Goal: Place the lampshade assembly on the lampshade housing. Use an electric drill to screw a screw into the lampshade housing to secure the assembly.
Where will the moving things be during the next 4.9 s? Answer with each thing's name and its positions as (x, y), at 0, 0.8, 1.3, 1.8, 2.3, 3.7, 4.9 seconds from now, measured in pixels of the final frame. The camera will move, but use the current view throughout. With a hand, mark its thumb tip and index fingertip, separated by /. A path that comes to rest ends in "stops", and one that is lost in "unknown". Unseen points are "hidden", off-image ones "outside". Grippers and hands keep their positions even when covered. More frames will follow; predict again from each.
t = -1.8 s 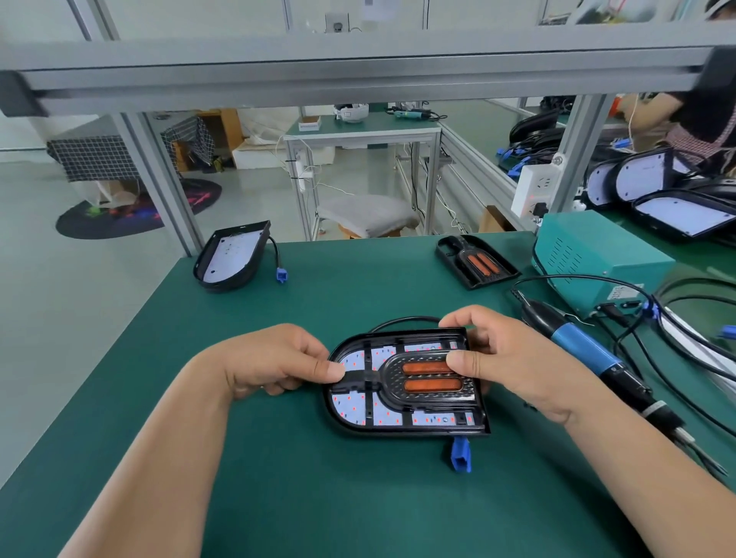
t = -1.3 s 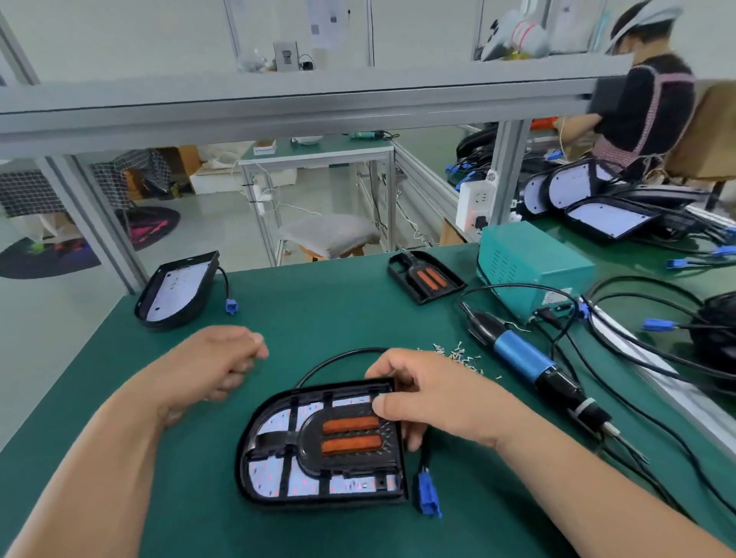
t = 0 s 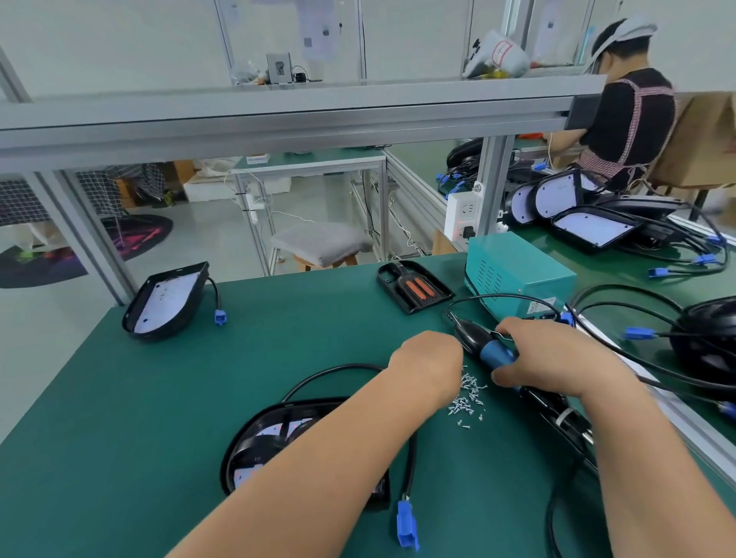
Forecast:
black lampshade housing with orange-striped insert: (293, 443) (293, 443) (293, 443) (305, 473) (323, 474) (323, 474) (336, 479)
blue and black electric screwdriver: (501, 358) (504, 306) (479, 307) (437, 298) (450, 311) (433, 309) (417, 309)
left hand: (429, 370)/(435, 372) (359, 293)/(365, 287) (285, 349)/(294, 353) (287, 367)/(299, 369) (318, 374)/(330, 371) (340, 390)/(344, 378) (351, 416)/(347, 420)
right hand: (495, 377)/(504, 343) (499, 296)/(483, 303) (455, 297)/(446, 298) (430, 257)/(426, 268) (460, 272)/(450, 280) (448, 270)/(436, 286) (420, 269)/(407, 272)

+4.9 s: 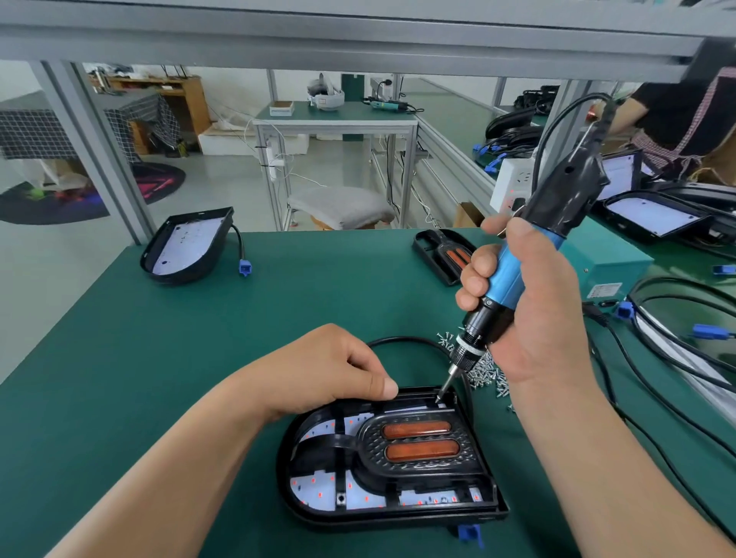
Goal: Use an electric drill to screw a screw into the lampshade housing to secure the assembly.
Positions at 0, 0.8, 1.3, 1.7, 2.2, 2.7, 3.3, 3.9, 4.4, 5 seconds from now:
blue and black electric screwdriver: (515, 270) (511, 274) (509, 275) (490, 275) (542, 271) (525, 279) (514, 267) (505, 267) (490, 269) (492, 276)
small handful of silver screws: hidden hidden hidden hidden hidden (348, 352) (361, 350) (376, 347) (354, 344) (336, 357)
left hand: (397, 388)/(389, 392) (397, 388)/(388, 395) (396, 388)/(388, 394) (397, 387)/(385, 396) (399, 391)/(380, 402) (359, 336)/(373, 338) (376, 351)/(394, 347) (375, 359)/(384, 350) (377, 363)/(379, 352) (360, 334)/(372, 355)
right hand: (504, 227)/(485, 230) (501, 231)/(476, 230) (495, 234)/(473, 232) (467, 240)/(463, 253) (541, 222)/(511, 217) (535, 234)/(509, 243) (527, 223)/(505, 233) (519, 224)/(497, 235) (502, 221)/(480, 240) (511, 231)/(480, 250)

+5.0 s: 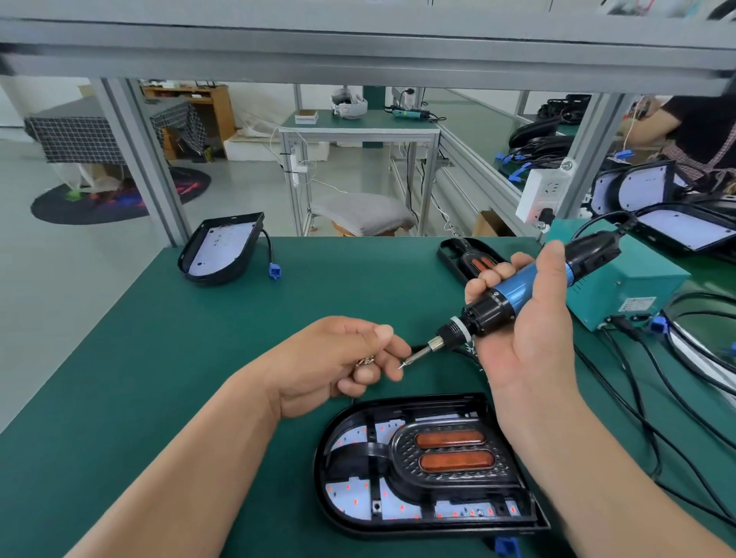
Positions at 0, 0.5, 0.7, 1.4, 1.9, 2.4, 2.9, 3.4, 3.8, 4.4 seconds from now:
black lampshade housing with orange-striped insert: (427, 465) (425, 473) (422, 477) (420, 478) (420, 479) (392, 518) (413, 452) (421, 444) stops
blue and black electric screwdriver: (523, 286) (472, 288) (447, 298) (429, 311) (422, 316) (478, 290) (531, 277) (521, 283) (520, 280) (515, 266)
small handful of silver screws: (366, 361) hidden hidden hidden hidden hidden hidden hidden hidden (381, 339)
left hand: (390, 339)/(401, 360) (354, 413)/(359, 416) (356, 415)/(358, 416) (358, 415)/(357, 417) (361, 416)/(358, 419) (371, 427)/(374, 424) (372, 399)/(361, 404) (357, 342)/(374, 337) (371, 341)/(392, 339) (379, 349)/(390, 344)
right hand: (544, 242)/(512, 260) (470, 244)/(453, 253) (437, 249)/(423, 258) (421, 276)/(398, 266) (403, 293)/(381, 281) (480, 250)/(451, 243) (549, 234)/(518, 235) (537, 239)/(512, 244) (539, 234)/(515, 239) (534, 223)/(515, 234)

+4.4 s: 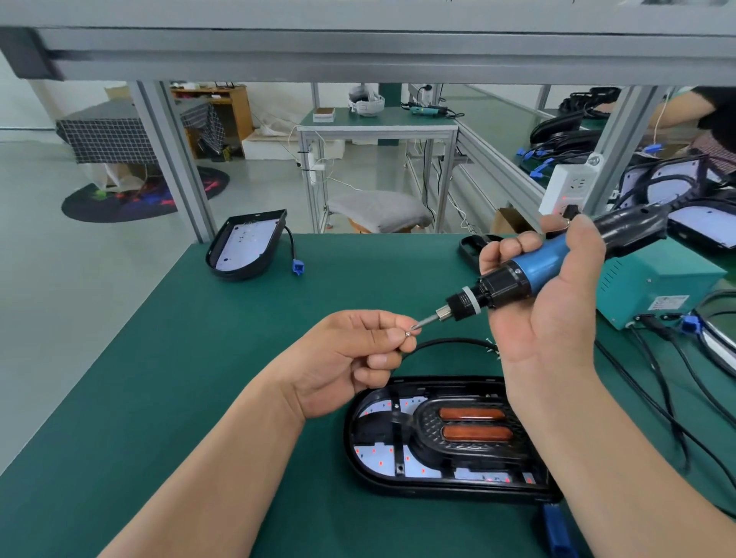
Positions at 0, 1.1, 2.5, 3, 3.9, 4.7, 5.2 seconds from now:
blue and black electric screwdriver: (544, 262) (542, 273) (439, 322) (501, 288) (566, 271) (556, 274) (548, 274)
small handful of silver screws: (407, 334) (363, 344) hidden hidden (417, 344) (419, 345) hidden
left hand: (405, 343)/(417, 338) (387, 332)/(401, 343) (393, 399)/(369, 399) (371, 357)/(385, 370) (410, 347)/(419, 344) (415, 360)/(425, 344) (421, 364)/(426, 345)
right hand: (564, 218)/(544, 229) (568, 225)/(535, 242) (414, 296)/(401, 298) (504, 232)/(469, 239) (587, 224)/(566, 233) (569, 224)/(556, 235) (563, 227)/(542, 243)

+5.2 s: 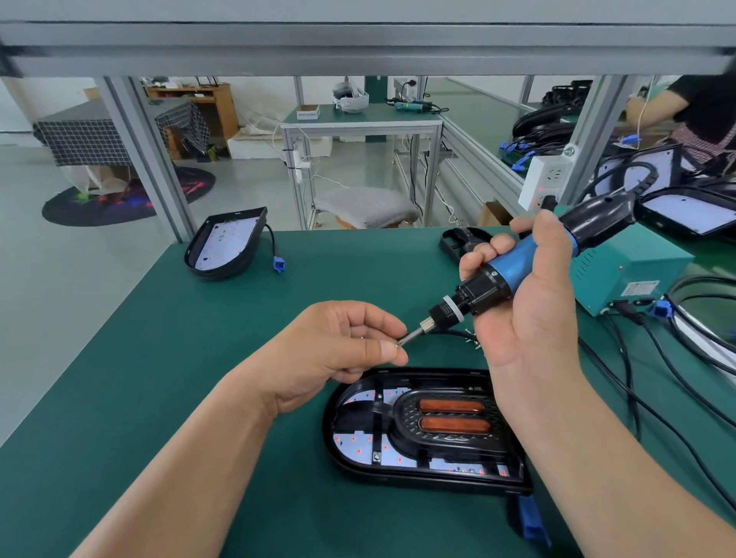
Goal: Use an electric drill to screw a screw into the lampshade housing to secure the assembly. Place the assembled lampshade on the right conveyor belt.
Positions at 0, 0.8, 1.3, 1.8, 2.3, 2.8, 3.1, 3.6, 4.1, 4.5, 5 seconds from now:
black lampshade housing with orange-striped insert: (425, 429) (421, 426) (417, 420) (419, 421) (418, 422) (419, 422) (415, 420) (412, 412) (412, 402) (416, 401) (419, 406)
blue and black electric screwdriver: (517, 262) (605, 279) (606, 285) (596, 296) (577, 303) (570, 308) (610, 279) (705, 276) (621, 306) (604, 326) (609, 334)
left hand: (395, 355)/(401, 336) (397, 377)/(381, 385) (397, 375)/(376, 380) (398, 374)/(378, 380) (399, 368)/(377, 377) (401, 369)/(376, 377) (398, 369)/(377, 375) (397, 364)/(371, 372) (392, 358)/(375, 365) (392, 356)/(371, 367) (401, 367)/(371, 363)
right hand: (530, 216)/(511, 232) (620, 223)/(576, 236) (608, 237)/(560, 244) (603, 251)/(537, 255) (576, 263)/(517, 269) (562, 273)/(510, 285) (643, 226)/(554, 238) (709, 218)/(662, 248) (601, 321)/(629, 328) (575, 344)/(611, 327) (545, 340)/(571, 356)

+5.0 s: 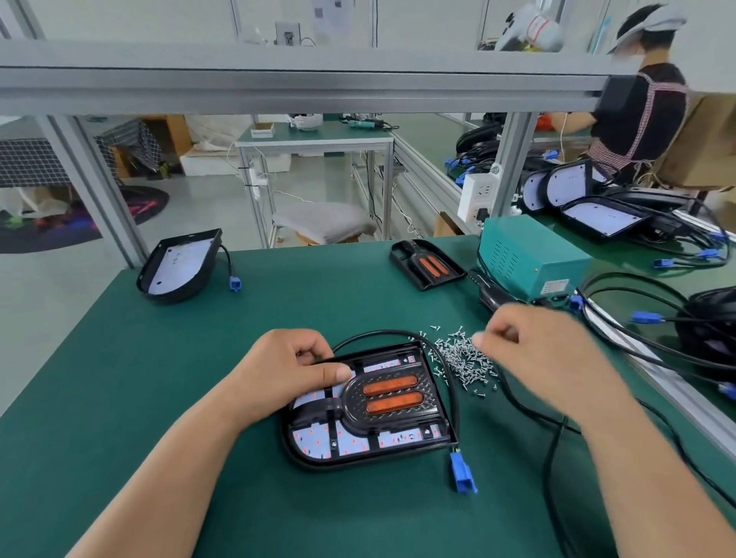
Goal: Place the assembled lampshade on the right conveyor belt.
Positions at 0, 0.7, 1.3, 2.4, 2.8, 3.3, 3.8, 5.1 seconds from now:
black lampshade housing with orange-striped insert: (368, 406) (369, 414) (390, 364) (471, 293) (710, 235) outside outside outside
left hand: (349, 371)/(324, 371) (354, 360)/(322, 382) (352, 333)/(327, 353) (317, 313)/(332, 334) (320, 317)/(336, 340) (314, 316)/(324, 344) (298, 324)/(303, 344) (329, 322)/(337, 344)
right hand: (472, 337)/(493, 348) (449, 372)/(461, 384) (468, 335)/(456, 324) (506, 297)/(501, 260) outside outside outside outside

